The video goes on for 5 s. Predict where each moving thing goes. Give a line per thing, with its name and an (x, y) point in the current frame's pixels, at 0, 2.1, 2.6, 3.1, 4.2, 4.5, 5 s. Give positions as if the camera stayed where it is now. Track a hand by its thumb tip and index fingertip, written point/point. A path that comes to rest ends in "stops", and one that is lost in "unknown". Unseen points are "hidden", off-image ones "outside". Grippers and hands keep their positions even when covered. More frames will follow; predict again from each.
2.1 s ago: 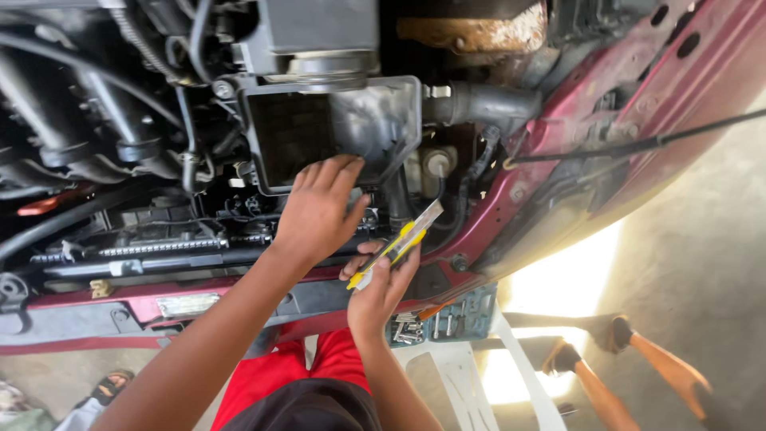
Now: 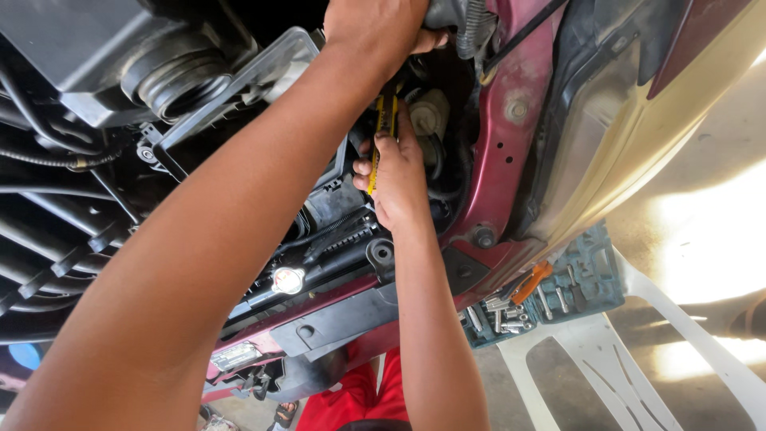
yellow and black utility knife: (383, 129) (381, 108) (383, 110) (393, 119) (388, 121) stops
black plastic air filter box base: (249, 122) (252, 113) (253, 113) (264, 108) (261, 107) (260, 106) (251, 107)
left hand: (444, 41)/(410, 6) (437, 30)/outside (432, 31)/outside (437, 37)/(412, 18) unknown
right hand: (381, 134)/(397, 95) (373, 119)/(390, 78) (375, 117)/(393, 77) (388, 131)/(409, 101) (382, 128)/(402, 95) (381, 133)/(398, 99) (384, 129)/(391, 94)

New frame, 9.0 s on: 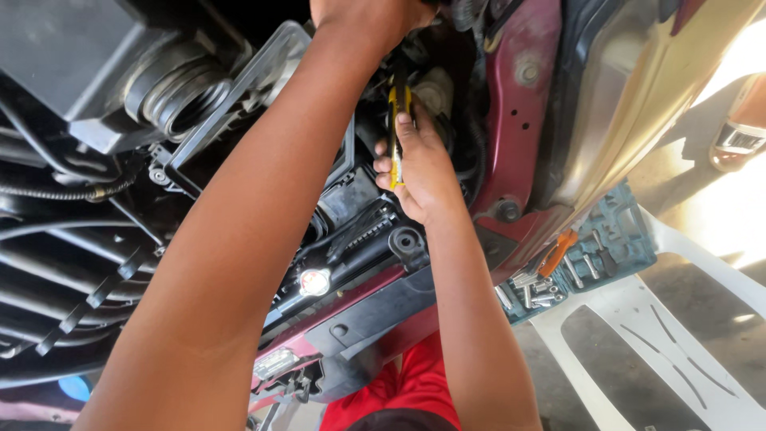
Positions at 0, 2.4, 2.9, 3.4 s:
right hand: (402, 117)/(407, 94) (381, 121)/(396, 80) (397, 117)/(400, 88) (405, 122)/(401, 99)

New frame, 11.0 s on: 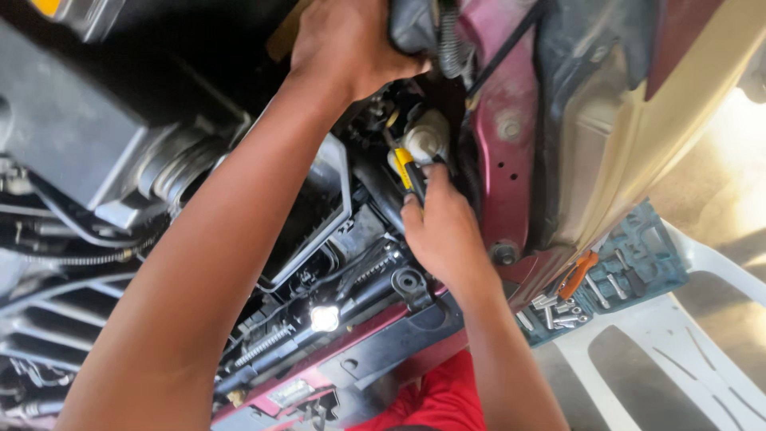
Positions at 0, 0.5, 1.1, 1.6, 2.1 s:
yellow and black utility knife: (409, 172) (450, 224) (409, 200) (410, 160) (401, 166)
black plastic air filter box base: (294, 201) (250, 201) (254, 253) (277, 258) (281, 249)
left hand: (418, 70)/(391, 5) (420, 105)/(395, 34) (329, 229)/(366, 217) (340, 212)/(368, 218) (350, 201)/(372, 217)
right hand: (407, 187)/(421, 156) (443, 262)/(460, 200) (422, 221)/(429, 187) (432, 176)/(410, 144) (413, 182)/(405, 149)

